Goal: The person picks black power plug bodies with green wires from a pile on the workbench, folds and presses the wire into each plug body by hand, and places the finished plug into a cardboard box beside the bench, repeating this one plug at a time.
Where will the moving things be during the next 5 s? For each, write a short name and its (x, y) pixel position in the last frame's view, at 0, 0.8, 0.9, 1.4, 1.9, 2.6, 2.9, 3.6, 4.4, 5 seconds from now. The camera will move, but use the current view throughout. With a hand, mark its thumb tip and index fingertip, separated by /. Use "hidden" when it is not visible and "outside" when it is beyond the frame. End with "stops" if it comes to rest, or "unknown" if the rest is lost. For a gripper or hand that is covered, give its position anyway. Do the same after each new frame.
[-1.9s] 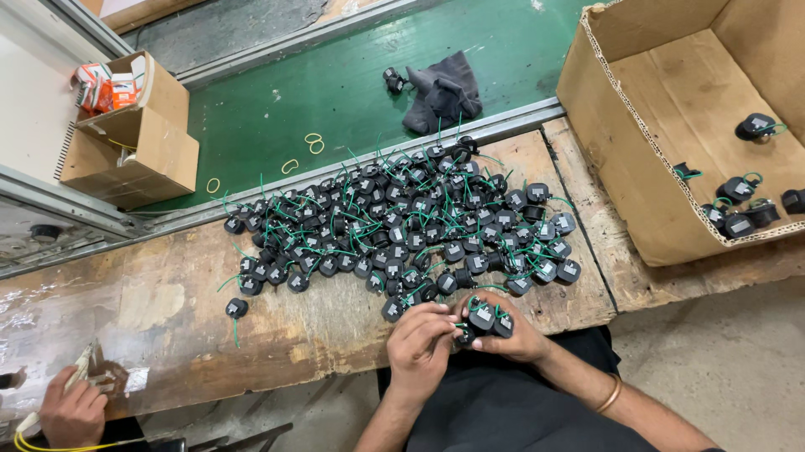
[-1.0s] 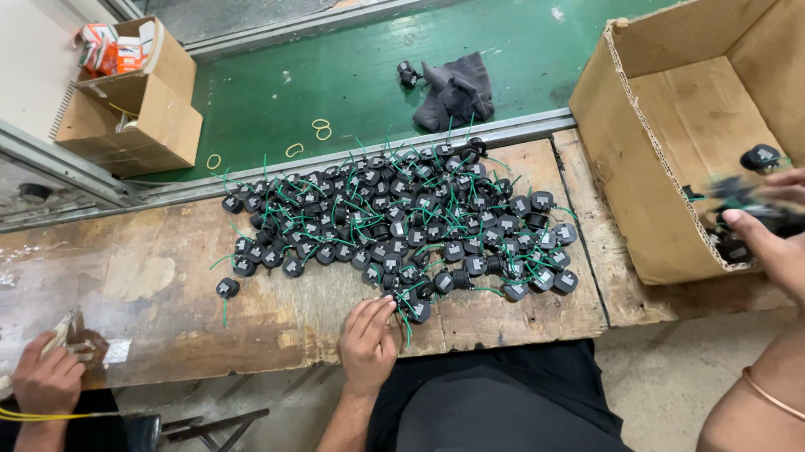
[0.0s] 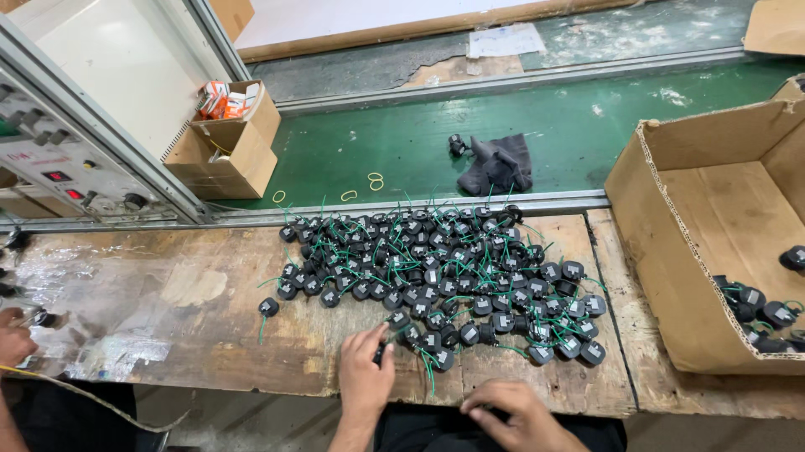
black plug with green wire: (380, 353) (475, 392) (474, 395) (480, 399) (484, 393) (488, 389) (485, 394) (485, 389) hidden hidden
black plug with green wire: hidden hidden hidden (399, 183) (399, 183) (399, 183) (399, 183) (428, 160) (488, 385) (477, 399)
black plug with green wire: hidden (395, 343) (395, 343) (395, 343) (387, 344) (377, 346) stops
left hand: (388, 348)/(384, 328) (468, 374)/(474, 366) (464, 387)/(470, 377) (451, 381)/(440, 374) (414, 356)/(415, 345) (385, 338)/(378, 323) (394, 246)/(389, 235) (427, 150)/(425, 131) (479, 381)/(484, 374) (479, 393)/(467, 387)
right hand: (476, 411)/(471, 404) (455, 412)/(451, 381) (453, 414)/(450, 388) (460, 413)/(461, 392) (469, 402)/(458, 375) (471, 401)/(465, 375) (468, 401)/(463, 380) (465, 394)/(464, 379) (462, 413)/(463, 371) (461, 423)/(459, 389)

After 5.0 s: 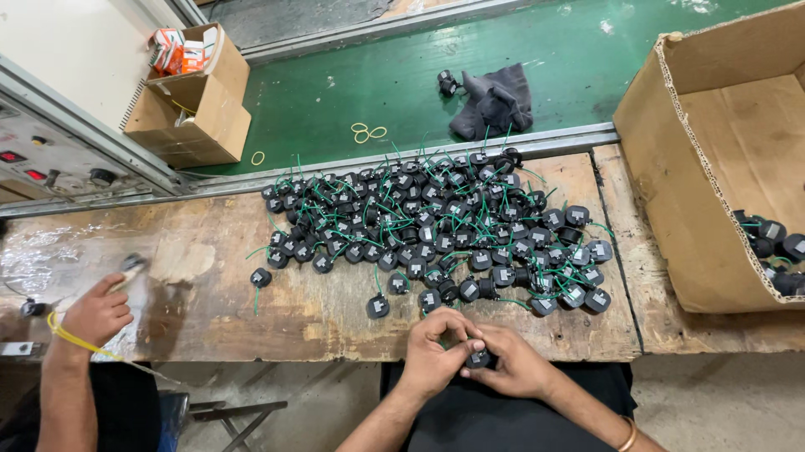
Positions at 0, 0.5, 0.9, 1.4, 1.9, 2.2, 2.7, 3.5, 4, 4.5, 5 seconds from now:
black plug with green wire: (478, 358) (494, 340) (488, 334) hidden hidden hidden hidden hidden hidden hidden hidden
black plug with green wire: (377, 306) (373, 310) (458, 358) (481, 347) (499, 340) (496, 352) (485, 356) (514, 348) (516, 341) (511, 351) (505, 356)
black plug with green wire: (399, 284) (399, 284) (399, 284) (399, 284) (399, 284) (399, 284) (399, 284) (403, 287) (441, 312) (487, 342) (481, 349)
left hand: (482, 343)/(469, 339) (376, 293)/(360, 273) (451, 334)/(449, 325) (478, 348)/(463, 341) (432, 322)/(423, 311) (497, 362)/(488, 343) (482, 343)/(479, 343) (413, 285)/(405, 266) (430, 311)/(432, 308) (475, 344)/(474, 334) (487, 333)/(469, 330)
right hand: (465, 372)/(461, 340) (475, 354)/(468, 328) (476, 375)/(469, 323) (467, 366)/(468, 332) (473, 359)/(478, 336) (474, 363)/(473, 340) (473, 369)/(475, 345) (480, 362)/(497, 345) (480, 354)/(474, 316) (474, 362)/(474, 331) (474, 364)/(474, 337)

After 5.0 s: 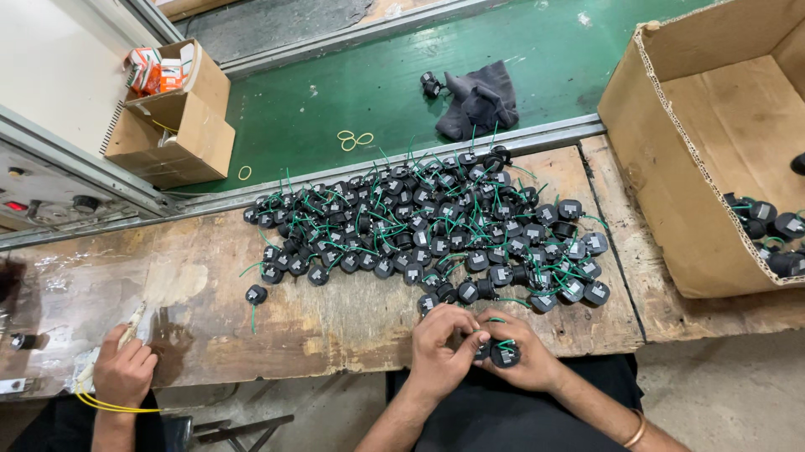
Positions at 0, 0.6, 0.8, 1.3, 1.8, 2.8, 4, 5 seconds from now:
black plug with green wire: (506, 354) (501, 351) (499, 352) (498, 352) (497, 355) (495, 363) (529, 332) hidden
black plug with green wire: (481, 350) (475, 345) (477, 343) (476, 347) (473, 348) (467, 351) (494, 328) hidden
left hand: (486, 333)/(468, 331) (432, 306)/(437, 293) (474, 349)/(470, 330) (483, 354)/(476, 339) (467, 348)/(470, 341) (422, 318)/(425, 323) (421, 292)/(412, 280) (403, 283)/(401, 276)
right hand: (475, 364)/(473, 337) (476, 359)/(466, 335) (477, 361)/(472, 334) (475, 358)/(473, 332) (470, 364)/(471, 336) (467, 369)/(461, 338) (499, 343)/(484, 319) (738, 223)/(760, 202)

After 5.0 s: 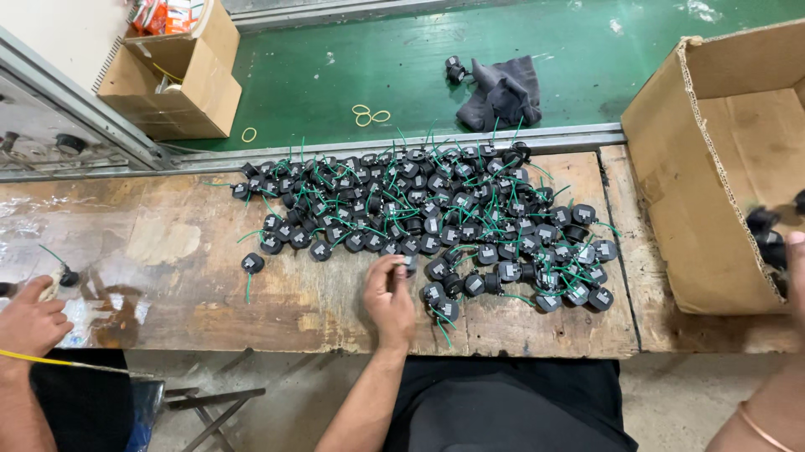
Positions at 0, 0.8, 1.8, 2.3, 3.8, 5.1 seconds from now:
black plug with green wire: (405, 265) (488, 329) (486, 331) (489, 329) hidden hidden
black plug with green wire: hidden hidden hidden (373, 280) (477, 340) hidden
black plug with green wire: hidden hidden hidden (392, 276) (392, 276) (493, 337)
left hand: (402, 268)/(402, 261) (481, 329)/(472, 321) (403, 288)/(410, 274) (369, 276)/(363, 266) (457, 320)/(436, 315) (478, 342)/(467, 331)
right hand: (741, 249)/(766, 231) (468, 343)/(476, 320) (474, 339)/(468, 317) (476, 336)/(470, 317) (473, 347)/(469, 324) (469, 362)/(475, 337)

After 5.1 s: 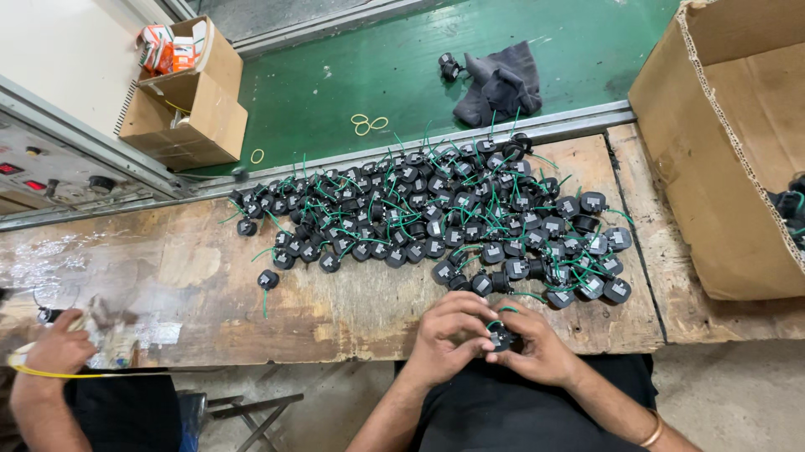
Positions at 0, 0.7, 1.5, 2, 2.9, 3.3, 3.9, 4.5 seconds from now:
black plug with green wire: (499, 338) (518, 352) (529, 340) (524, 347) (562, 325) (560, 315) (558, 319) (544, 333)
black plug with green wire: (444, 271) (446, 290) (449, 314) (497, 337) (535, 316) (539, 296) (534, 306) (520, 318)
black plug with green wire: (459, 285) (459, 285) (459, 285) (459, 285) (419, 289) (479, 335) (515, 336) (498, 337)
left hand: (493, 342)/(481, 331) (460, 290)/(458, 255) (447, 309)/(444, 301) (487, 330)/(485, 320) (433, 292)/(427, 278) (491, 356)/(477, 339) (490, 330)/(490, 322) (487, 328)/(480, 325)
right hand: (488, 361)/(493, 336) (488, 362)/(499, 345) (494, 354)/(492, 316) (490, 358)/(491, 324) (534, 334)/(517, 307) (542, 318)/(526, 286) (525, 322)/(511, 292) (506, 336)/(501, 307)

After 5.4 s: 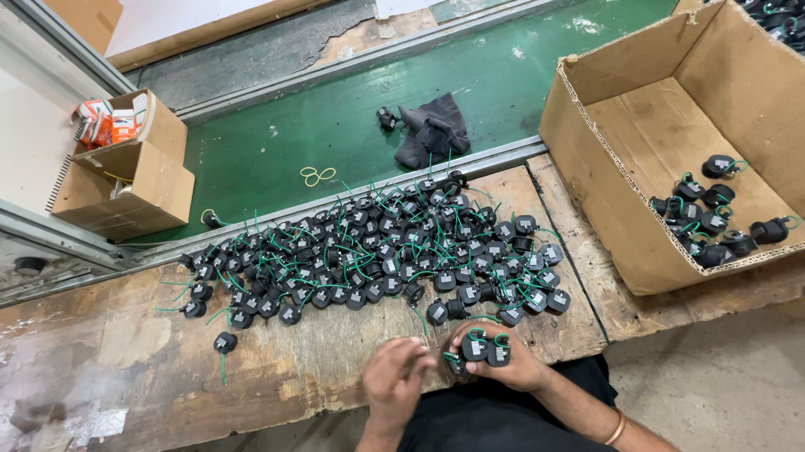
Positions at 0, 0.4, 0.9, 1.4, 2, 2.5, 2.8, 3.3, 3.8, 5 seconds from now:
black plug with green wire: (498, 354) (593, 355) hidden hidden hidden hidden hidden hidden hidden hidden
black plug with green wire: (474, 348) (563, 343) hidden hidden hidden hidden hidden hidden hidden hidden
black plug with green wire: (458, 365) (530, 345) hidden hidden hidden hidden hidden hidden hidden hidden
black plug with green wire: hidden hidden hidden hidden (381, 322) (452, 358) (452, 351) (448, 360) (452, 358) (454, 363)
black plug with green wire: hidden hidden hidden hidden hidden (364, 348) (364, 348) (364, 348) hidden (386, 351)
left hand: (430, 355)/(419, 341) (397, 330)/(393, 318) (399, 324)/(391, 312) (388, 304)/(357, 285) (389, 313)/(375, 297) (452, 339)/(440, 326) (440, 349)/(442, 340) (447, 350)/(430, 352) (405, 355)/(395, 348) (411, 338)/(399, 316)
right hand: (466, 371)/(459, 349) (547, 356)/(542, 330) (664, 225)/(675, 207) (474, 363)/(469, 344) (446, 361)/(435, 341) (448, 376)/(440, 344) (447, 366)/(439, 339) (446, 368)/(439, 341) (447, 372)/(438, 350) (446, 374)/(437, 354)

